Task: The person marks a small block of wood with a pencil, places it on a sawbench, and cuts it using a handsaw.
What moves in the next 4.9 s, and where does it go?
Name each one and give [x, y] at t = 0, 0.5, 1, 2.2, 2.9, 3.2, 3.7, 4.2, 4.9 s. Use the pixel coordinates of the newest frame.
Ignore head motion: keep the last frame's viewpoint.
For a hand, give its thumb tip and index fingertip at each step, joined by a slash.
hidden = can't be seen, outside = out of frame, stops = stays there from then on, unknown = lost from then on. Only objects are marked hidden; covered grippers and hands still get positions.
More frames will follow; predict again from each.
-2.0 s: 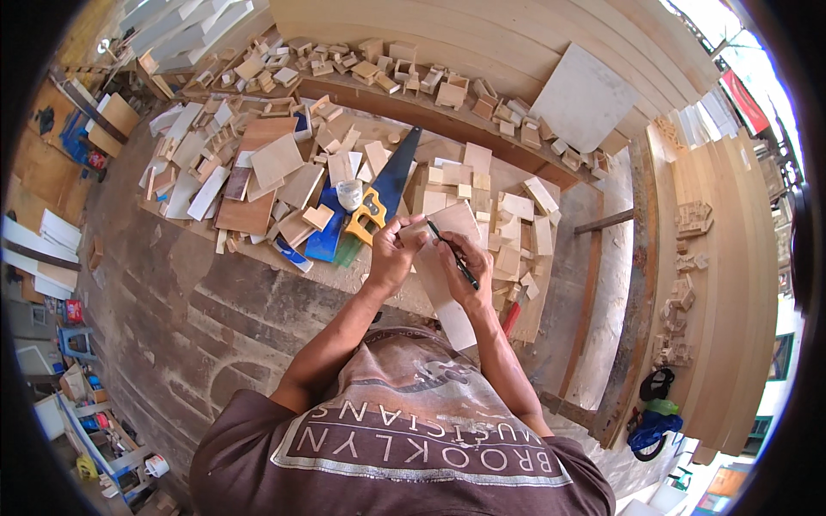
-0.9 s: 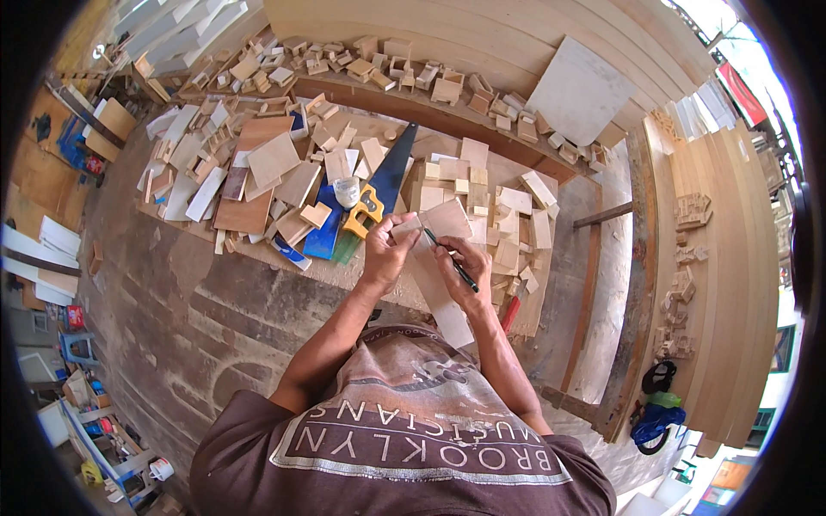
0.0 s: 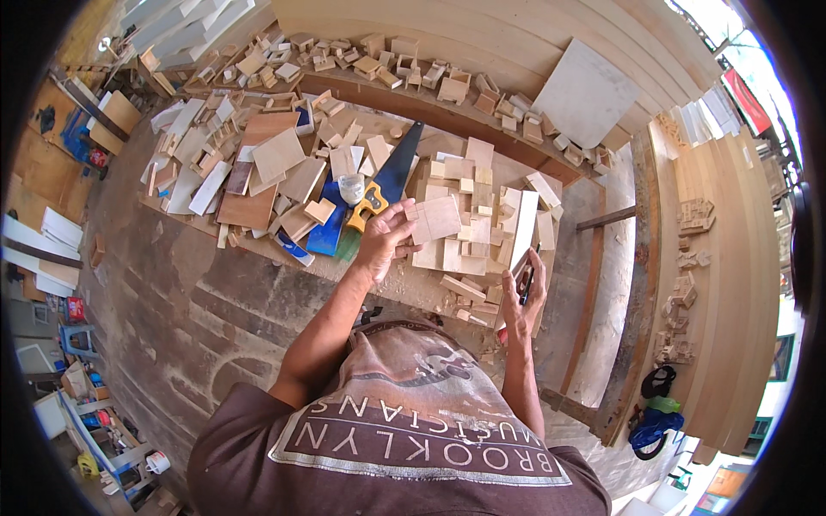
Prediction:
small square wood block: [435, 219] [429, 245] [403, 249] [345, 258] [379, 308] [356, 296] [320, 271] [296, 259] [408, 289]
black pencil: [525, 277] [507, 273] [466, 289] hidden hidden hidden hidden hidden hidden
long pale wood strip: [523, 239] [494, 244] [450, 256] [396, 213] stops
red-handled knife: [503, 334] [503, 334] [503, 334] [503, 334] [526, 297] [511, 224] [500, 230] stops
yellow-handled handsaw: [390, 179] [390, 179] [390, 179] [390, 179] [390, 179] [390, 179] [377, 181] [385, 162] [581, 231]
left hand: [411, 220]/[412, 202] [415, 235]/[415, 211] [394, 232]/[395, 222] [337, 239]/[342, 237] [367, 294]/[370, 290] [343, 283]/[345, 279] [310, 260]/[311, 251] [281, 252]/[284, 242] [404, 278]/[405, 263]
right hand: [505, 273]/[529, 250] [485, 284]/[505, 257] [451, 292]/[464, 271] [407, 242]/[403, 214] [507, 302]/[514, 304] [499, 237]/[509, 238] [373, 225]/[376, 211] [367, 211]/[372, 188] [605, 302]/[616, 283]

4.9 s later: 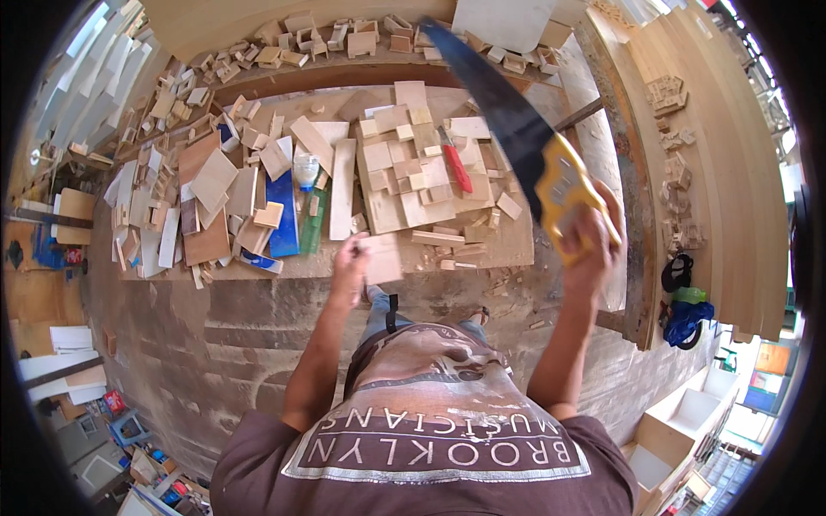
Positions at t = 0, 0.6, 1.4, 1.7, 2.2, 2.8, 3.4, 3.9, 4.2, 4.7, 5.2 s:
small square wood block: [379, 258] [517, 244] stops
yellow-handled handsaw: [527, 142] [625, 293] [613, 291] [609, 288] [607, 284] [604, 279] [596, 282] [587, 281] [579, 275] [586, 268] [590, 264]
left hand: [371, 249]/[368, 233] [514, 242]/[510, 224] [515, 254]/[514, 223] [516, 256]/[514, 223] [512, 253]/[513, 218] [510, 255]/[515, 218] [514, 257]/[517, 220] [516, 255]/[519, 222] stops
right hand: [585, 214]/[593, 188] [635, 321]/[630, 312] [618, 314]/[610, 306] [611, 313]/[604, 302] [592, 312]/[594, 297] [586, 312]/[589, 296] [580, 314]/[583, 298] [564, 322]/[572, 305] [555, 319]/[565, 300] [564, 306]/[571, 290] [569, 301]/[573, 285]

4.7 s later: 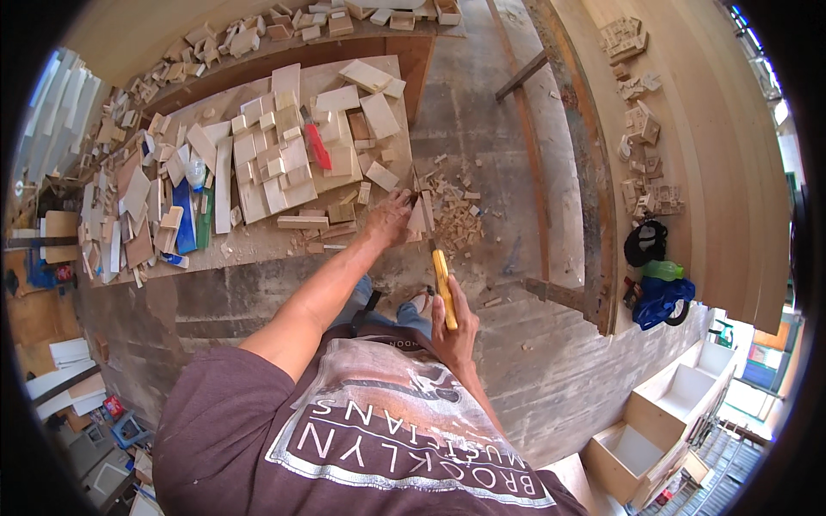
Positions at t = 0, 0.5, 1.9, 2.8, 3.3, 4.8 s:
yellow-handled handsaw: [434, 246] [433, 241] [428, 230] [426, 201] [425, 191] [421, 175]
left hand: [409, 232]/[411, 199] [412, 232]/[412, 200] [410, 223]/[403, 202] [408, 219]/[409, 198] stops
right hand: [438, 293]/[450, 273] [439, 287]/[447, 266] [430, 279]/[441, 258] [425, 227]/[434, 212] [430, 197]/[438, 187] [422, 141]/[435, 174]

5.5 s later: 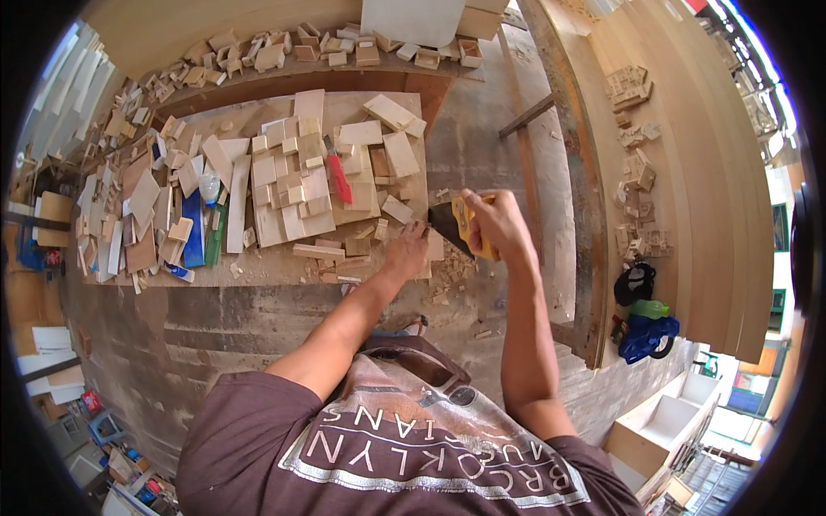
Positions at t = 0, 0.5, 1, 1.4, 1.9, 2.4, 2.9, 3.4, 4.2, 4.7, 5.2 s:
small square wood block: [432, 245] [436, 238] [437, 234] [441, 241] [442, 240] [443, 241] [442, 237] stops
yellow-handled handsaw: [458, 223] [543, 226] [494, 263] [450, 273] [437, 284] [441, 290] [439, 298] [442, 282] [443, 286] [445, 254] [442, 244]
right hand: [466, 187]/[475, 220] [564, 196]/[552, 209] [493, 302]/[504, 286] [449, 314]/[456, 298] [434, 326]/[448, 310] [439, 332]/[450, 317] [442, 336]/[451, 321] [446, 332]/[453, 317] [440, 323]/[450, 306] [445, 286]/[451, 272] [442, 269]/[448, 258]

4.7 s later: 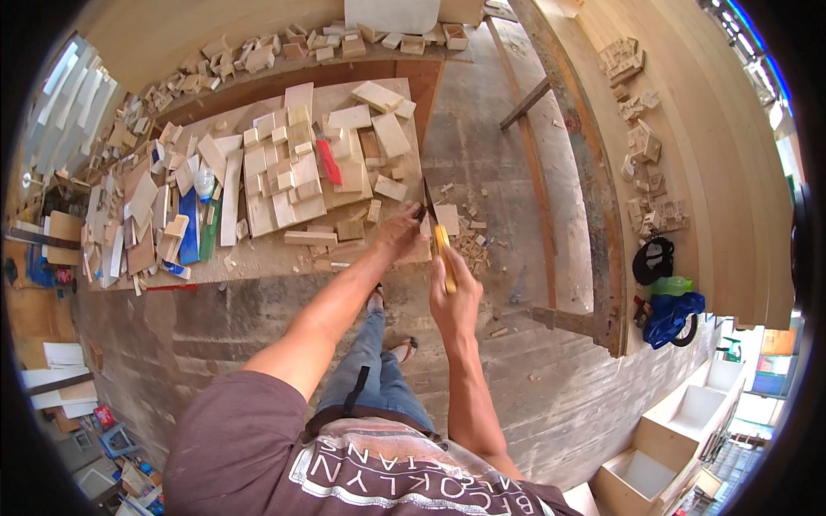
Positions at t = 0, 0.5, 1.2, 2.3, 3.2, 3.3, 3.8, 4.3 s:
small square wood block: [444, 219] [445, 221] [439, 221] [428, 233] [429, 232] [432, 233] [435, 229] [442, 228]
yellow-handled handsaw: [438, 228] [433, 217] [432, 214] [431, 205] [430, 193] [437, 202] [434, 194] [440, 172]
right hand: [440, 263]/[446, 249] [434, 243]/[441, 233] [438, 228]/[445, 220] [432, 220]/[446, 206] [433, 193]/[441, 191] [441, 209]/[447, 204] [434, 171]/[440, 188] [444, 141]/[453, 166]

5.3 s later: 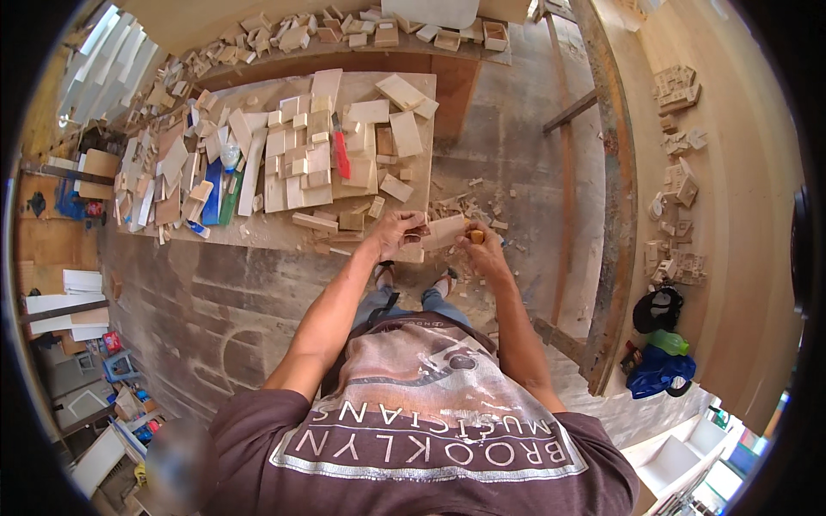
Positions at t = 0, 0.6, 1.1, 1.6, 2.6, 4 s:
small square wood block: [444, 232] [466, 223] [330, 224] [288, 198] stops
yellow-handled handsaw: [475, 235] [485, 254] [453, 217] [440, 229] [429, 229] [433, 228]
left hand: [422, 218]/[426, 219] [448, 227]/[448, 220] [314, 219]/[315, 208] [285, 190]/[273, 175] [295, 209]/[278, 185] [293, 201]/[272, 193]
right hand: [457, 236]/[462, 231] [479, 229]/[484, 229] [452, 221]/[453, 213] [442, 226]/[447, 222] [429, 221]/[435, 219] [432, 219]/[439, 217]

